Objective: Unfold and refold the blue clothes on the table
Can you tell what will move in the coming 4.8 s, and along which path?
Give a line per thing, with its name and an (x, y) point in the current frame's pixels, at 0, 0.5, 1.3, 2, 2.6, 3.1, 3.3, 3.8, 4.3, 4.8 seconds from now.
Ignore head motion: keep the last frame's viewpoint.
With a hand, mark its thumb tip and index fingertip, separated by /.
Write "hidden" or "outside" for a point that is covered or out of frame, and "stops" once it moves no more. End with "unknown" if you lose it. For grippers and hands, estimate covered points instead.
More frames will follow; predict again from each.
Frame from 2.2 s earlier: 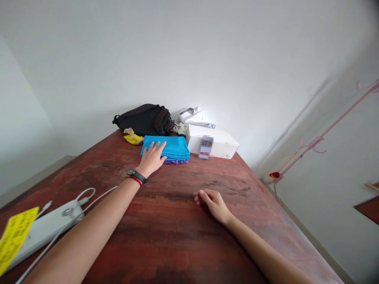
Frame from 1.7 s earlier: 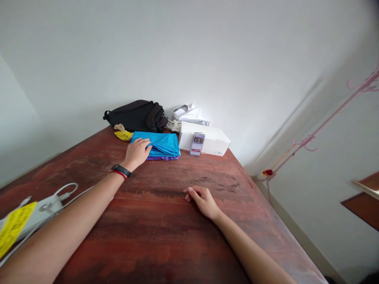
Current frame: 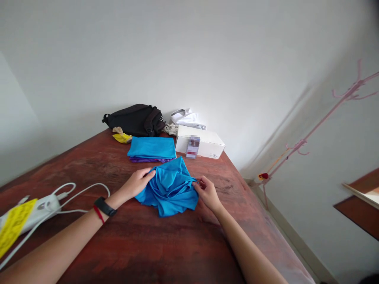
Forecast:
blue sports shirt: (171, 188) (169, 193) (174, 195) (180, 199) (180, 199) (176, 200) (176, 201) (180, 186) (182, 195) (182, 202)
left hand: (158, 172)/(159, 172) (151, 171)/(152, 173) (164, 177)/(165, 180) (165, 188)/(177, 179) (168, 186)/(168, 189) (178, 203)/(169, 204) (176, 194)/(166, 203) (142, 158)/(142, 162) (157, 174)/(164, 180) (171, 203)/(170, 195)
right hand: (193, 183)/(193, 182) (198, 179)/(199, 182) (190, 189)/(194, 178) (191, 190)/(188, 185) (195, 183)/(195, 173) (178, 213)/(175, 199) (180, 205)/(179, 206) (221, 171)/(224, 175) (221, 171)/(226, 173) (216, 172)/(219, 173)

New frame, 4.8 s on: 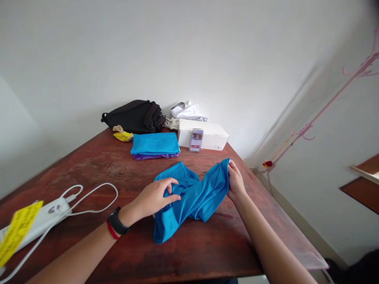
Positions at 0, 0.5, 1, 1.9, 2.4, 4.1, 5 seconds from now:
blue sports shirt: (191, 196) (190, 196) (198, 190) (182, 214) (182, 216) (219, 196) (242, 201)
left hand: (180, 198)/(178, 190) (171, 181)/(167, 182) (125, 147)/(122, 152) (145, 159)/(144, 163) (156, 182)/(154, 186) (168, 179)/(169, 169) (174, 201)/(179, 192)
right hand: (223, 163)/(225, 165) (224, 163)/(227, 165) (253, 161)/(243, 166) (189, 200)/(190, 198) (192, 212)/(195, 214) unknown

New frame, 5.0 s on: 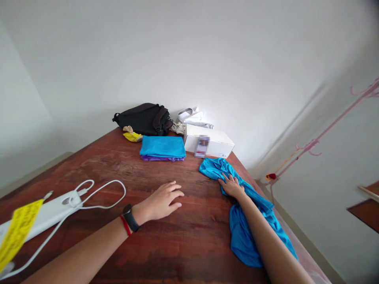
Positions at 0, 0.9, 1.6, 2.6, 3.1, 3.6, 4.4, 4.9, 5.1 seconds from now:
blue sports shirt: (246, 211) (248, 218) (252, 201) (270, 224) stops
blue sports shirt: (163, 147) (163, 147) (163, 147) (160, 145) (169, 166) (182, 195) (182, 203) (180, 183) (179, 179)
left hand: (180, 204)/(185, 196) (180, 205)/(184, 197) (180, 204)/(184, 197) (180, 198)/(183, 190) (182, 191)/(183, 169) (177, 173)/(179, 177) (184, 181)/(187, 185) (158, 158)/(158, 167) (152, 155)/(150, 166)
right hand: (220, 178)/(223, 173) (222, 201)/(220, 198) (223, 227)/(218, 223) (172, 142)/(171, 140) unknown

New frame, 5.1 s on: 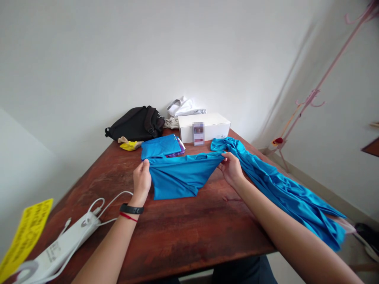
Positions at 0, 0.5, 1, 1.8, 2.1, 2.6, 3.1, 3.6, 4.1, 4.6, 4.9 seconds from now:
blue sports shirt: (181, 174) (179, 168) (180, 183) (177, 177) (192, 219) (194, 227) (194, 219) (177, 216) (181, 222) (184, 215) (193, 214)
left hand: (148, 160)/(150, 170) (125, 157)/(128, 168) (136, 156)/(141, 164) unknown
right hand: (222, 154)/(227, 159) (228, 151)/(227, 153) (203, 166)/(208, 169) (216, 157)/(217, 160) (236, 209)/(220, 215) (214, 224)/(206, 226) (200, 164)/(200, 163) (186, 200)/(185, 185) (189, 181)/(193, 184) (214, 153)/(217, 160) (230, 143)/(231, 148)

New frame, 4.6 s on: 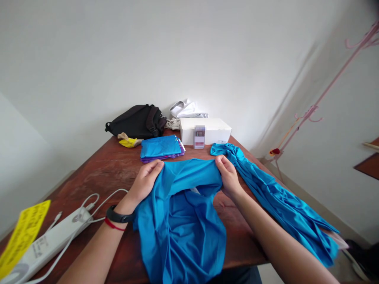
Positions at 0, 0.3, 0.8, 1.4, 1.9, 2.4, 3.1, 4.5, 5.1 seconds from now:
blue sports shirt: (182, 217) (191, 217) (199, 212) (195, 207) (197, 200) (188, 225) (188, 230) (191, 226) (191, 237)
left hand: (165, 163)/(166, 171) (182, 209)/(179, 197) (173, 191)/(164, 196) (148, 169)/(141, 180) (171, 180)/(172, 177) (126, 240)/(133, 247) (175, 185)/(171, 186) (165, 181)/(159, 176) (188, 230)/(194, 210)
right hand: (216, 157)/(218, 165) (233, 148)/(232, 154) (246, 147)/(244, 154) (199, 181)/(194, 180) (218, 157)/(216, 159) (244, 226)/(224, 222) (197, 184)/(197, 169) (234, 150)/(235, 147) (194, 197)/(183, 181)

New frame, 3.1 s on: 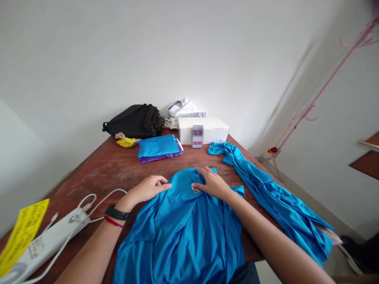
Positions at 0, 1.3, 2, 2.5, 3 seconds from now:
blue sports shirt: (185, 229) (188, 225) (188, 236) (184, 228) (183, 229)
left hand: (172, 184)/(168, 186) (161, 180)/(155, 176) (184, 229)/(190, 210) (170, 187)/(171, 174) (177, 181)/(175, 193)
right hand: (194, 184)/(194, 168) (230, 149)/(231, 147) (191, 197)/(180, 181) (208, 171)/(206, 165) (192, 182)/(197, 183)

